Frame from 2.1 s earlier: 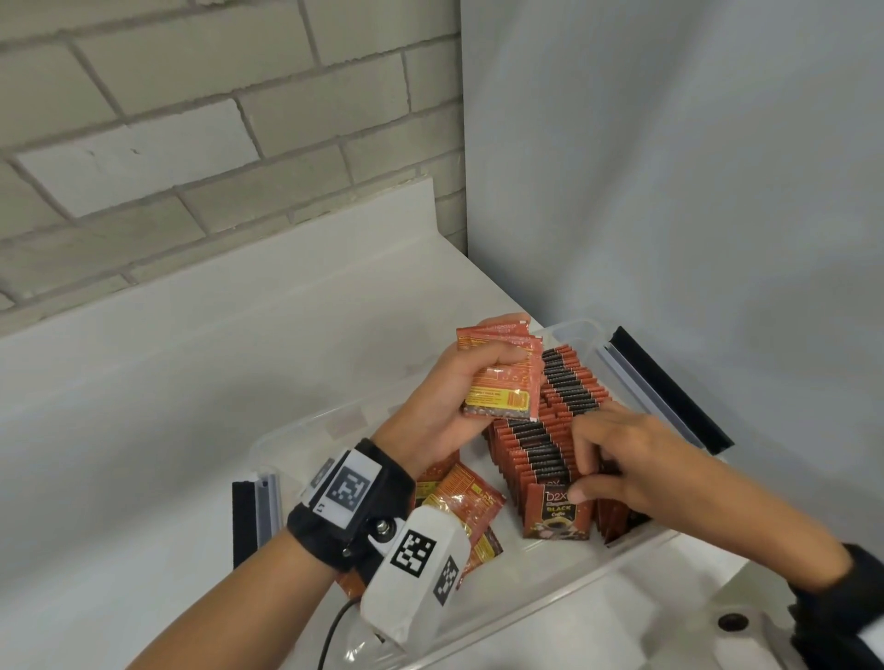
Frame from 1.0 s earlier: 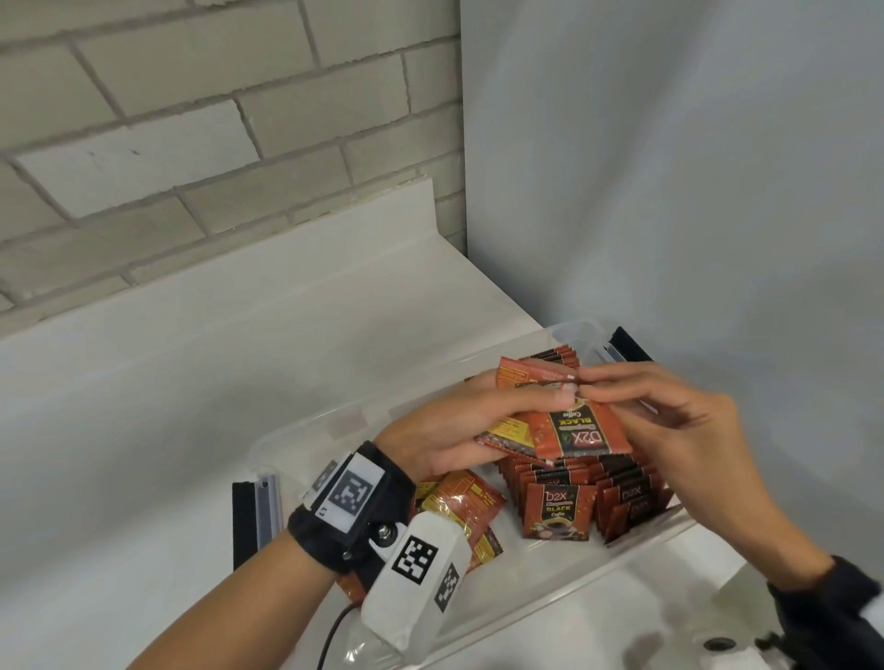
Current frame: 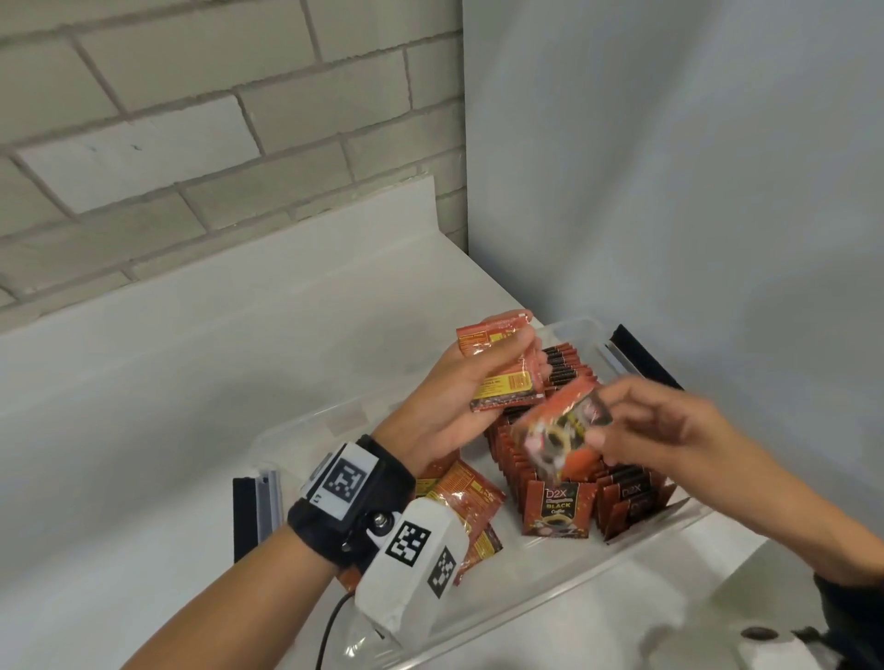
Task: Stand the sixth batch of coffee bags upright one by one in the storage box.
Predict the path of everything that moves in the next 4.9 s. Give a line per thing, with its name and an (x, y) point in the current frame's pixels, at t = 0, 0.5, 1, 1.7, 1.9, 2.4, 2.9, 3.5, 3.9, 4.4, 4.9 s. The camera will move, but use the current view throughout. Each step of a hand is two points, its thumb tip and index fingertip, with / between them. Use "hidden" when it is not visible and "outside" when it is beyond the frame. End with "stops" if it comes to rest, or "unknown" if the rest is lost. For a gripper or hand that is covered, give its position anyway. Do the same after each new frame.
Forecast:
small stack of red coffee bags: (500, 361) (503, 364) (518, 376) (516, 391) (517, 413) (501, 378) (499, 369) (502, 371) (508, 368) (547, 388) (562, 405)
red coffee bag: (562, 430) (562, 511) (559, 513) (564, 514) (564, 514) (564, 514) (564, 514) hidden hidden hidden hidden
red coffee bag: hidden hidden hidden (578, 363) (582, 408) (568, 373) (562, 430) (567, 520) (567, 528) stops
left hand: (529, 335)/(540, 326) (531, 349)/(543, 336) (550, 377)/(559, 336) (517, 318)/(565, 346) (556, 357)/(578, 368) (546, 364)/(561, 335) (518, 327)/(531, 314) (527, 346)/(538, 321) (535, 349)/(548, 346) (577, 388)/(583, 373) (573, 396)/(584, 392)
right hand: (592, 437)/(586, 427) (557, 507)/(577, 496) (560, 517)/(583, 491) (581, 401)/(592, 387) (586, 417)/(586, 393) (558, 445)/(568, 350) (578, 442)/(572, 431) (560, 505)/(568, 490) (550, 530)/(573, 487) (566, 420)/(562, 401) (599, 401)/(579, 382)

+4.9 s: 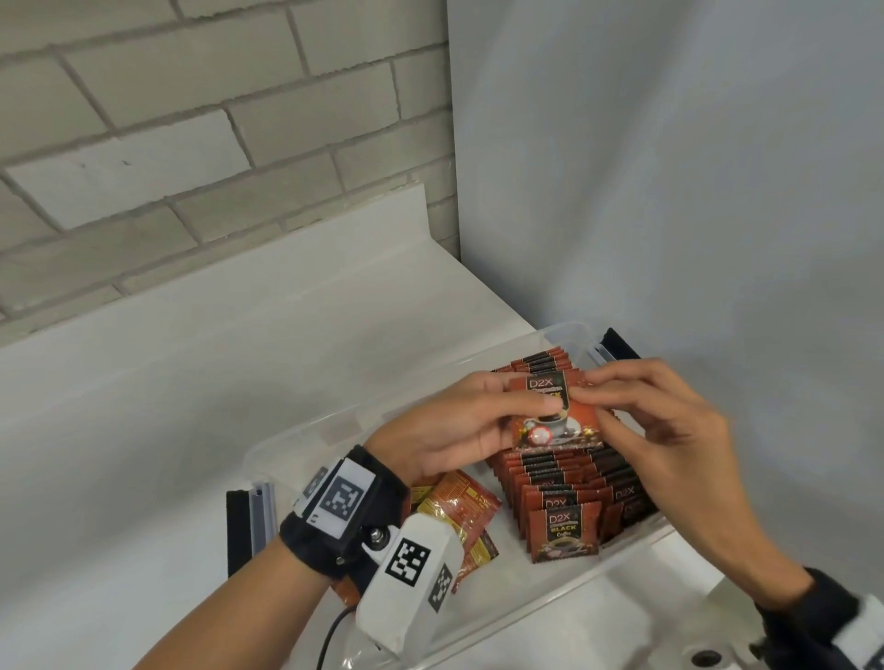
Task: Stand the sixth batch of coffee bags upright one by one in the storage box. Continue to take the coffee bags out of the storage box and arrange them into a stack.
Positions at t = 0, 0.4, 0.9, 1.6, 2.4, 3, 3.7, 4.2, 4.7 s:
small stack of red coffee bags: (552, 410) (551, 425) (562, 525) (541, 519) hidden hidden hidden hidden hidden
bunch of red coffee bags: (456, 514) (456, 514) (456, 514) (456, 514) (456, 514) (456, 514) (388, 527) (379, 565) (380, 585)
left hand: (563, 401)/(575, 397) (557, 434)/(577, 409) (545, 476)/(551, 476) (527, 473)/(537, 461) (485, 434)/(526, 416) (503, 521)/(552, 479) (388, 481)/(422, 464) (353, 538)/(391, 490) (357, 586)/(372, 561)
right hand: (588, 405)/(568, 387) (562, 421)/(550, 379) (565, 527)/(570, 516) (566, 502)/(554, 502) (524, 532)/(558, 540) (526, 530)/(571, 551) (452, 530)/(427, 496) (427, 574)/(409, 518) (402, 612)/(413, 580)

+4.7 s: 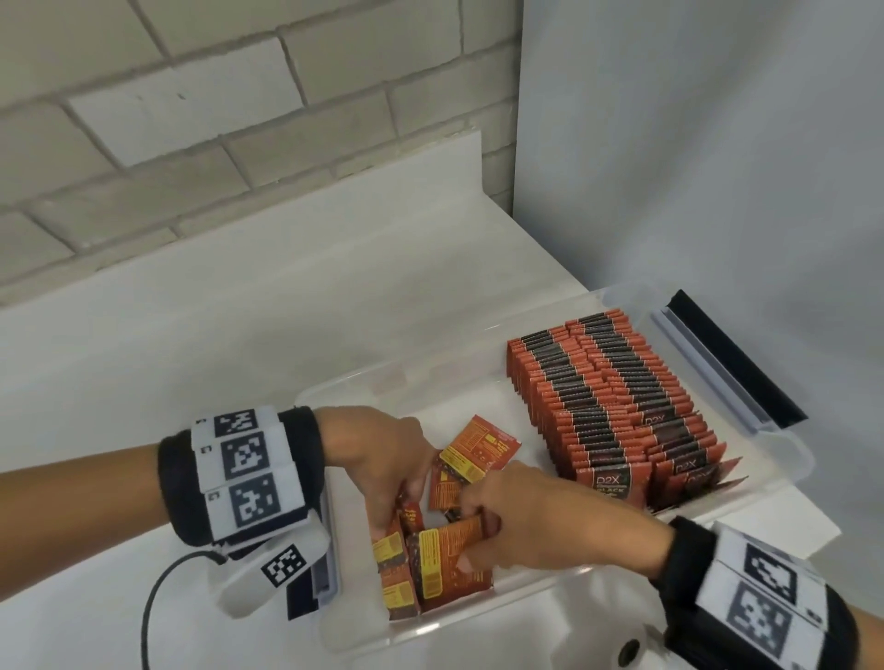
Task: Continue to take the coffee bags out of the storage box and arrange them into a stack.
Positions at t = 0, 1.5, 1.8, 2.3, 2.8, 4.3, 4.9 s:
bunch of red coffee bags: (434, 541) (624, 341) (620, 402) (649, 375) (656, 347) (614, 352) (632, 350)
left hand: (402, 536)/(416, 514) (641, 328)/(674, 303) (664, 365)/(698, 331) (684, 369)/(702, 356) (651, 345)/(691, 357) (623, 316)/(637, 322) (621, 318)/(630, 342)
right hand: (449, 567)/(458, 538) (606, 361)/(637, 290) (544, 453)/(595, 292) (569, 413)/(581, 328) (585, 420)/(656, 271) (647, 372)/(610, 333) (593, 426)/(600, 324)

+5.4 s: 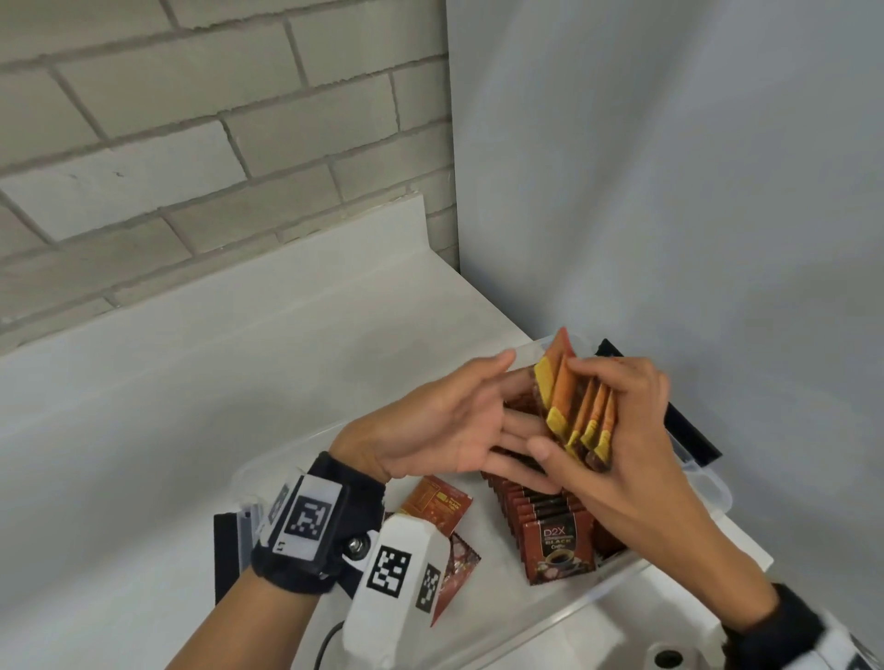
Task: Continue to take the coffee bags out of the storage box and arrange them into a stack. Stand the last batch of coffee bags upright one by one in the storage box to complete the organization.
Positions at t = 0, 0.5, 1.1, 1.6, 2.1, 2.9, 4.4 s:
bunch of red coffee bags: (573, 405) (581, 427) (568, 453) (560, 444) (523, 420) (499, 398) (503, 378)
red coffee bag: hidden hidden hidden hidden (572, 425) (557, 408) (565, 556)
left hand: (535, 356)/(587, 391) (556, 384)/(598, 397) (564, 485)/(599, 407) (585, 462)/(592, 374) (557, 421)/(582, 376) (537, 391)/(555, 378) (532, 369)/(540, 354)
right hand: (536, 446)/(569, 361) (526, 454)/(550, 373) (501, 497)/(519, 390) (513, 498)/(540, 365) (610, 418)/(603, 344) (596, 441)/(581, 404) (562, 539)/(592, 536)

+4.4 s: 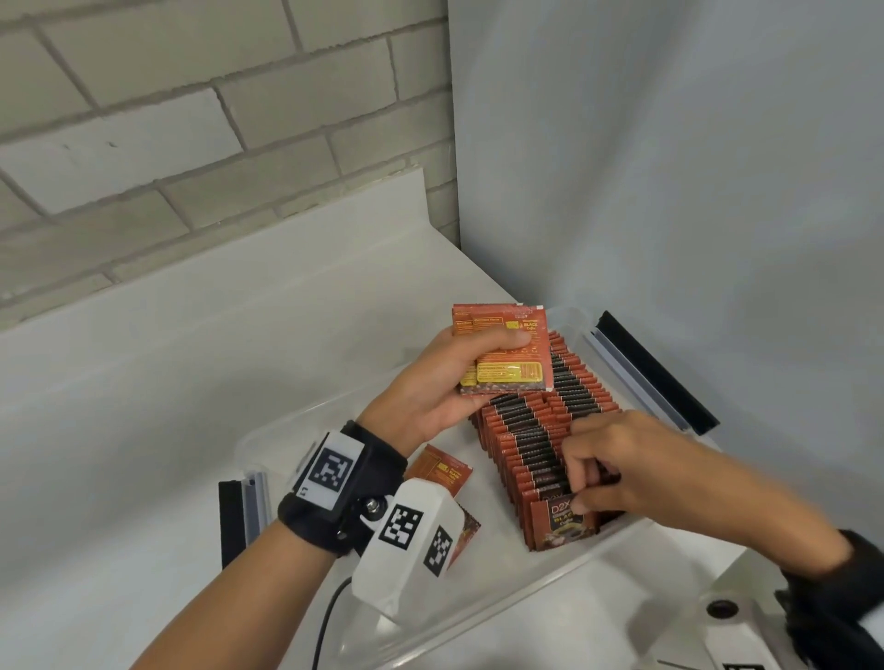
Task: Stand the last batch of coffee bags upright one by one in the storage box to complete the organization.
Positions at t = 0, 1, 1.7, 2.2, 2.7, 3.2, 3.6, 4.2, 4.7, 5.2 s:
bunch of red coffee bags: (503, 348) (521, 380) (497, 338) (499, 338) (495, 338) (498, 341) (499, 343) (499, 342) (500, 343) (519, 356)
red coffee bag: hidden (570, 363) (571, 354) (641, 495) (625, 498) (621, 502) (630, 496) (633, 493) (630, 493) hidden
left hand: (532, 338)/(540, 325) (534, 310)/(569, 363) (545, 343)/(557, 309) (524, 306)/(538, 294) (525, 306)/(536, 297) (527, 310)/(540, 300) (528, 312)/(542, 299) (530, 312)/(542, 299) (530, 315)/(545, 302) (557, 355)/(567, 333)
right hand: (560, 504)/(589, 501) (603, 385)/(604, 378) (577, 397)/(575, 379) (663, 490)/(642, 476) (628, 498)/(656, 468) (649, 531)/(651, 492) (653, 513)/(668, 486) (648, 496)/(637, 469) (641, 500)/(625, 491) (570, 397)/(571, 351)

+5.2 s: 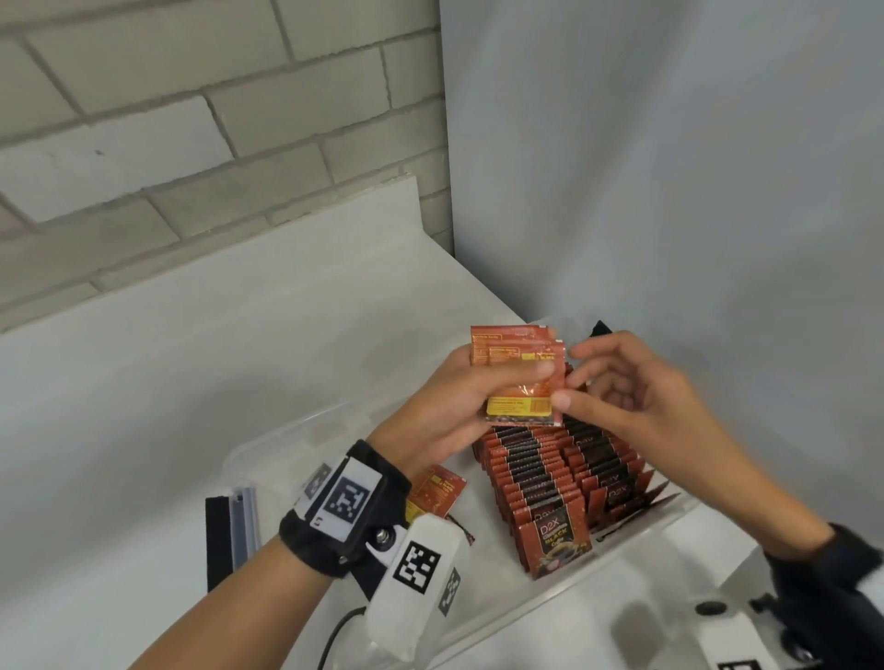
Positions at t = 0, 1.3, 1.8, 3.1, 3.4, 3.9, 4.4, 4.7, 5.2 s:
bunch of red coffee bags: (512, 367) (487, 352) (483, 347) (513, 368) (520, 375) (519, 405) (503, 358) (503, 351) (509, 350)
red coffee bag: (526, 385) (553, 362) (547, 472) (567, 550) stops
red coffee bag: hidden hidden hidden hidden (543, 389) (572, 400) (554, 363) (563, 355) (588, 484)
left hand: (550, 367)/(560, 343) (548, 369)/(560, 342) (496, 297)/(530, 311) (542, 359)/(556, 345) (562, 375)/(576, 357) (561, 359)/(584, 374) (544, 351)/(552, 318) (544, 348)/(553, 323) (532, 348)/(534, 335)
right hand: (564, 410)/(564, 362) (567, 413)/(569, 384) (588, 466)/(576, 460) (559, 456)/(580, 435) (565, 414)/(563, 390) (603, 395)/(587, 387) (606, 390)/(582, 372) (586, 404)/(591, 409) (638, 463)/(605, 450)

